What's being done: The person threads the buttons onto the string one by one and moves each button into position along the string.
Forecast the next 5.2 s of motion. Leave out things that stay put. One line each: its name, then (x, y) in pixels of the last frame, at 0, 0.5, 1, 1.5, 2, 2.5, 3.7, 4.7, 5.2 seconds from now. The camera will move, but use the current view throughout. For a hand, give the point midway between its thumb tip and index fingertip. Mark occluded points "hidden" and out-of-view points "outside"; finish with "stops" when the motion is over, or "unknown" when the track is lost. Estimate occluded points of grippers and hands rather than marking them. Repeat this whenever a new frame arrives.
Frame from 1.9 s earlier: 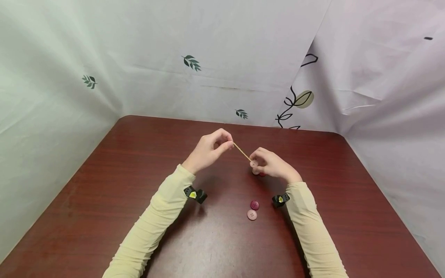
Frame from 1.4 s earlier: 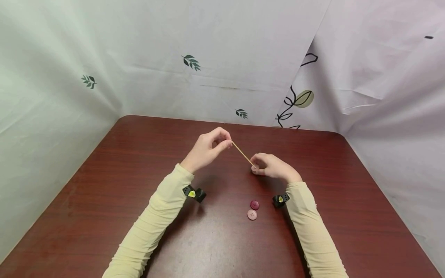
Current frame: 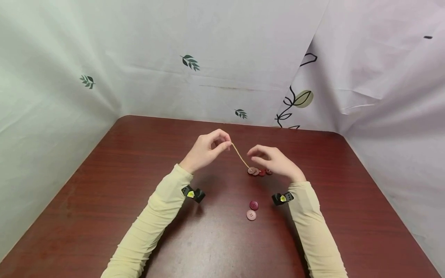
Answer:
yellow string: (240, 156) (238, 160) (239, 149) (239, 147) (251, 162) (254, 161) stops
dark red button: (254, 205) (254, 205) (254, 205) (254, 205) (254, 205) (254, 205) (254, 205) (245, 201) (240, 193)
left hand: (227, 144) (229, 147) (230, 148) (230, 145) (231, 149) (235, 162) (249, 204) (241, 207) (238, 198)
right hand: (247, 159) (236, 149) (236, 153) (238, 152) (242, 149) (245, 147) stops

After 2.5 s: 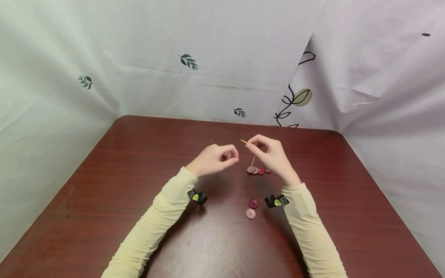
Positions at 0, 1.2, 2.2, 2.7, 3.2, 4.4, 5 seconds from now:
yellow string: (253, 160) (254, 159) (255, 160) (255, 160) (255, 160) (236, 155) (235, 156)
dark red button: (253, 204) (253, 204) (244, 200) (240, 192) (233, 174) (228, 154) (229, 155)
left hand: (234, 161) (249, 203) (241, 206) (237, 197) (230, 178) (225, 156) (226, 158)
right hand: (244, 146) (245, 147) (246, 148) (245, 148) (245, 149) (238, 159) (236, 162)

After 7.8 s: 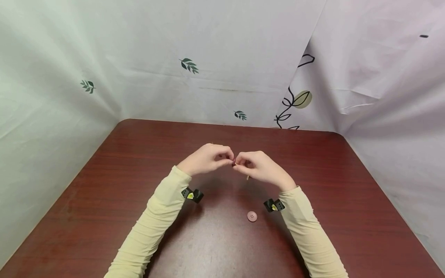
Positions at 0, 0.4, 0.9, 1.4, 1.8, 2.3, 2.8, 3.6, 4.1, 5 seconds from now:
yellow string: (248, 178) (237, 178) (238, 176) (239, 171) (236, 158) stops
dark red button: (234, 163) (234, 161) (235, 160) (237, 158) (241, 159) (242, 160) (245, 161) (247, 165) (249, 168) (249, 173)
left hand: (229, 164) (229, 163) (228, 162) (226, 160) (225, 159) (224, 158) (223, 157) (222, 156) (221, 152) (220, 151)
right hand: (232, 170) (231, 164) (231, 163) (234, 162) (237, 163) (239, 163) (241, 165) (244, 170) (245, 171) (248, 175)

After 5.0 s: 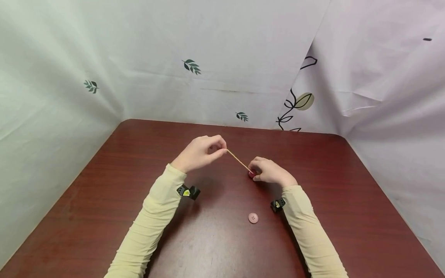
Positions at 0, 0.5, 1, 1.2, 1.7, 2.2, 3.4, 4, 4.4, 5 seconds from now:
yellow string: (238, 160) (238, 162) (238, 163) (237, 164) (235, 156) (249, 167) (252, 166) stops
left hand: (222, 152) (222, 153) (224, 153) (226, 154) (228, 156) (228, 158) (241, 194) (256, 223) (249, 225) (245, 225)
right hand: (250, 177) (250, 169) (243, 152) (235, 152) (232, 159) (240, 154) (244, 153) stops

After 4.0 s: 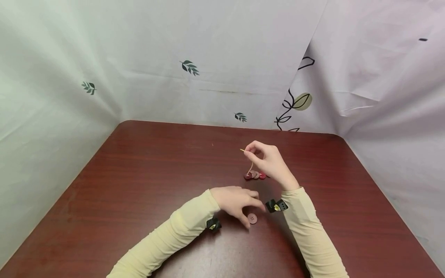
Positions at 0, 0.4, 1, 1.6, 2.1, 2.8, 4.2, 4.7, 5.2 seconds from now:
yellow string: (251, 166) (251, 167) (251, 167) (251, 168) (252, 167) (250, 169) (232, 167) stops
pale pink button: (252, 219) (248, 221) (246, 223) (246, 218) (238, 193) (230, 175) (229, 167) stops
left hand: (254, 223) (247, 226) (243, 225) (245, 222) (237, 200) (226, 176) (225, 170) stops
right hand: (243, 154) (242, 155) (242, 156) (242, 156) (242, 157) (240, 158) (232, 173) stops

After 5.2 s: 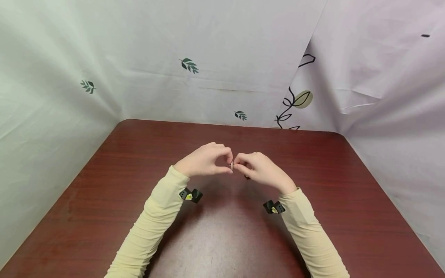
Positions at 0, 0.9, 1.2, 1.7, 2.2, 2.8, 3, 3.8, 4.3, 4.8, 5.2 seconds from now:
yellow string: (233, 165) (237, 167) (242, 177) (238, 175) (238, 172) (234, 161) stops
pale pink button: (232, 166) (232, 164) (233, 163) (235, 162) (237, 162) (240, 164) (241, 164) (243, 166) (245, 168) (246, 169) (247, 170)
left hand: (226, 170) (228, 165) (227, 165) (226, 164) (223, 161) (221, 159) (221, 158) (221, 158) (219, 157) stops
right hand: (232, 169) (231, 172) (230, 168) (231, 167) (234, 167) (237, 169) (238, 169) (240, 172) (241, 172) (243, 173) (244, 174)

